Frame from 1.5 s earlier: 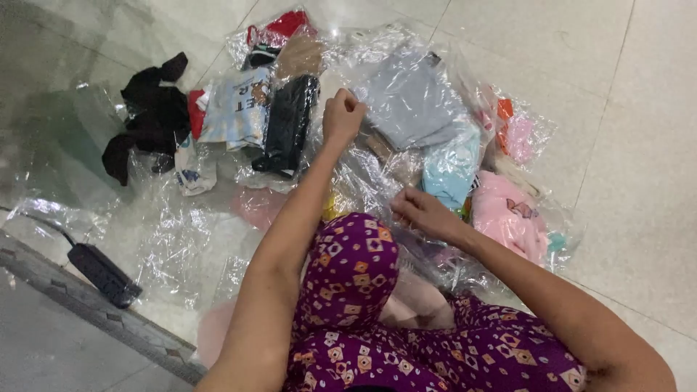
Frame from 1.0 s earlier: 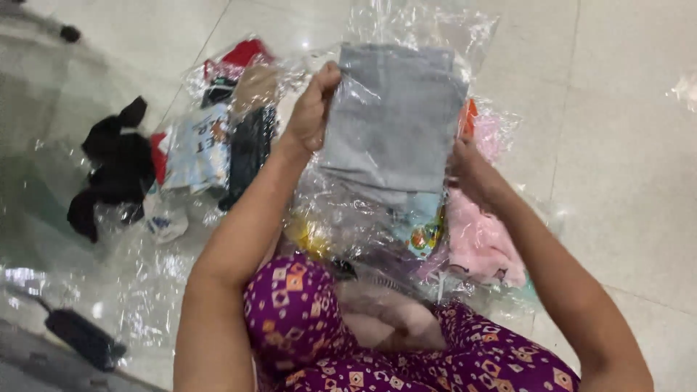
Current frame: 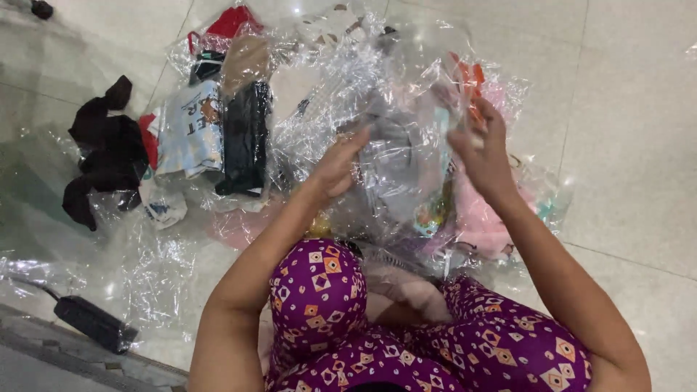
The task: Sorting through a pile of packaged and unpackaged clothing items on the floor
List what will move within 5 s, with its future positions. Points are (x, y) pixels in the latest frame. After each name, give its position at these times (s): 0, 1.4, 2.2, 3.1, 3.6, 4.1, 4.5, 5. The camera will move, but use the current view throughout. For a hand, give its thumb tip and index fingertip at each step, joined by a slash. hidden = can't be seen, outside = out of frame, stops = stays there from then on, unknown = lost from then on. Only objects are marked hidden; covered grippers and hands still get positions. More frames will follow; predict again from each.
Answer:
gray folded garment: (390, 163) (295, 109) (303, 122) (373, 136) (429, 163) (523, 327) (567, 390) hidden
clear plastic bag: (403, 125) (335, 110) (349, 125) (401, 166) (445, 186) (355, 133) (356, 128) (174, 251)
left hand: (366, 121)/(380, 142) (421, 142)/(402, 124) (470, 110)/(458, 103) (351, 84)/(338, 84) (441, 109)/(437, 115) (297, 96)/(301, 92) (293, 154)/(305, 147) (228, 246)/(231, 235)
right hand: (449, 129)/(479, 99) (431, 125)/(412, 128) (511, 135)/(548, 114) (405, 134)/(407, 145) (454, 178)/(438, 161) (533, 342)/(524, 338) (595, 320)/(629, 320) (334, 222)/(342, 222)

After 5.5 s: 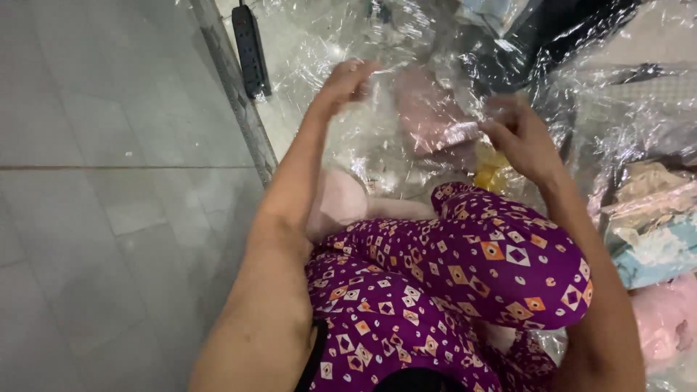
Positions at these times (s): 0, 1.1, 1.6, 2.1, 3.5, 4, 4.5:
clear plastic bag: (397, 109) (354, 91) (345, 97) stops
clear plastic bag: hidden hidden hidden (677, 96) outside outside outside
left hand: (375, 64)/(374, 70) (408, 175)/(419, 166) (459, 162)/(459, 154) outside outside outside outside
right hand: (482, 125)/(488, 105) (484, 110)/(480, 95) (540, 90)/(535, 70) (682, 104)/(655, 101) outside outside outside

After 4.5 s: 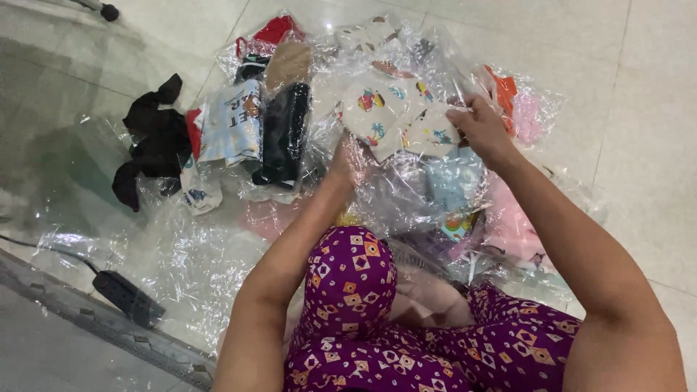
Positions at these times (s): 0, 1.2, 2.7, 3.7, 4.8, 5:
cream garment with colorful prints: (394, 111) (450, 120) (520, 202) (524, 199) (556, 343) outside
clear plastic bag: (408, 136) (429, 143) (519, 214) (538, 211) (516, 213) (517, 202)
left hand: (350, 113)/(381, 122) (362, 170)/(361, 178) (459, 173)/(452, 169) (476, 185)/(473, 180) (508, 164)/(506, 166) (507, 161)/(503, 156)
right hand: (450, 113)/(455, 104) (387, 181)/(396, 125) (580, 265)/(581, 270) (552, 237)/(550, 201) (558, 358)/(553, 350) outside

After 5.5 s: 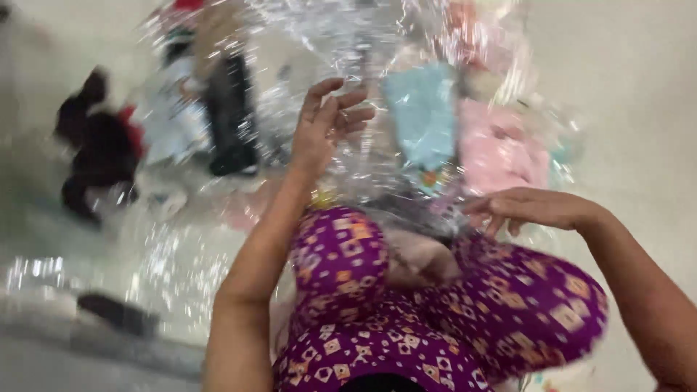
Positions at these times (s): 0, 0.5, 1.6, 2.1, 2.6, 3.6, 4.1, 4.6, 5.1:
light blue folded garment: (421, 111) (421, 111) (422, 102) (398, 105) (394, 84) (303, 145) (306, 143) (318, 152) (349, 147)
clear plastic bag: (365, 93) (135, 250) (165, 274) stops
clear plastic bag: (421, 103) (421, 103) (409, 92) (393, 89) (381, 83) (346, 104) (344, 118) (376, 146) (423, 157)
left hand: (332, 101)/(336, 82) (226, 232)/(259, 228) (329, 138)/(322, 121) (359, 118)/(348, 108) (331, 140)/(292, 88) (278, 154)/(285, 142) (268, 148)/(277, 133) (267, 136)/(284, 114) (287, 128)/(306, 109)
right hand: (494, 204)/(469, 213) (232, 194)/(236, 187) (392, 114)/(432, 64) (422, 97)/(426, 103) (402, 98)/(403, 59) (409, 84)/(438, 21) (453, 46)/(429, 60) (379, 115)/(360, 102) (360, 157)/(373, 147)

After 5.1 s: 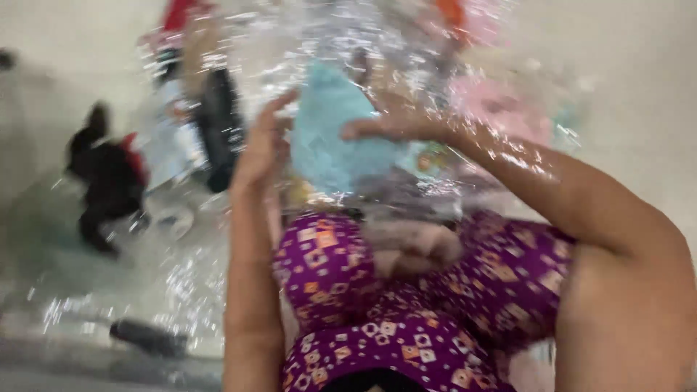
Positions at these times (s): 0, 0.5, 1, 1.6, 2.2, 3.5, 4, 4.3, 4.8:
light blue folded garment: (338, 131) (547, 257) hidden hidden hidden hidden hidden hidden hidden
beige ribbed garment: (397, 93) (397, 93) (397, 93) (397, 93) (397, 93) (288, 80) (318, 103) (332, 101) (292, 114)
clear plastic bag: (403, 131) (382, 131) (255, 109) (152, 251) (192, 266) (155, 269) stops
clear plastic bag: (391, 95) (391, 95) (391, 95) (391, 95) (391, 95) (309, 67) (326, 101) (348, 104) (348, 97)
left hand: (269, 114)/(289, 95) (308, 97)/(310, 84) (232, 145)/(236, 117) (276, 215)/(290, 212) (278, 237)/(273, 237) (257, 78)/(294, 70) (278, 81)/(333, 92) (287, 94)/(309, 79) (242, 100)/(268, 93)
right hand: (344, 138)/(361, 128) (544, 276)/(540, 275) (543, 186)/(539, 190) (243, 198)/(252, 192) (249, 204)/(242, 199) (296, 112)/(286, 48) (294, 108)/(319, 48) (337, 34)/(331, 27) (434, 51)/(471, 15)

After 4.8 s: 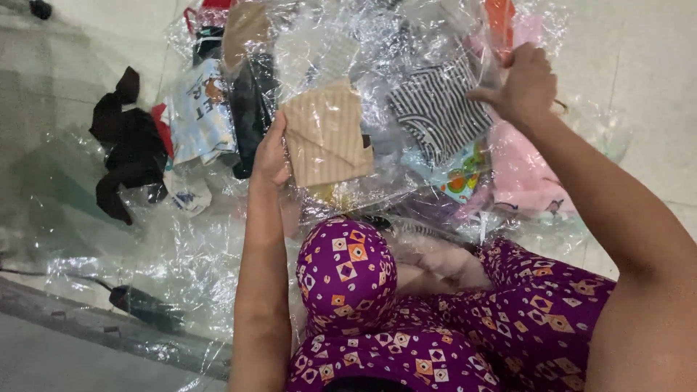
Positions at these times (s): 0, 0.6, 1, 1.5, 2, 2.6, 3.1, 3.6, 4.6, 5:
beige ribbed garment: (325, 135) (340, 147) (345, 152) (405, 146) (524, 272) hidden hidden hidden (524, 283) hidden
pink fleece garment in plastic bag: (530, 169) (530, 169) (530, 169) (530, 169) (530, 169) (530, 169) (530, 169) (530, 169) (511, 178) (404, 129)
clear plastic bag: (381, 125) (389, 149) (393, 155) (434, 165) (401, 144) (259, 147) (146, 259) (184, 261) (152, 293) (152, 293)
left hand: (279, 116)/(303, 112) (293, 125)/(313, 118) (296, 124)/(316, 116) (321, 114)/(330, 104) (343, 106)/(347, 87) (237, 168)/(236, 137) (264, 229)/(279, 243) (284, 264)/(269, 254) (385, 204)/(396, 196) (372, 139)/(406, 130)
right hand: (470, 93)/(510, 66) (426, 120)/(406, 120) (394, 131)/(387, 108) (433, 154)/(427, 132) (539, 298)/(538, 300) (456, 187)/(445, 182) (267, 204)/(268, 205) (282, 225)/(277, 220) (506, 181)/(510, 151) (435, 199)/(417, 132)

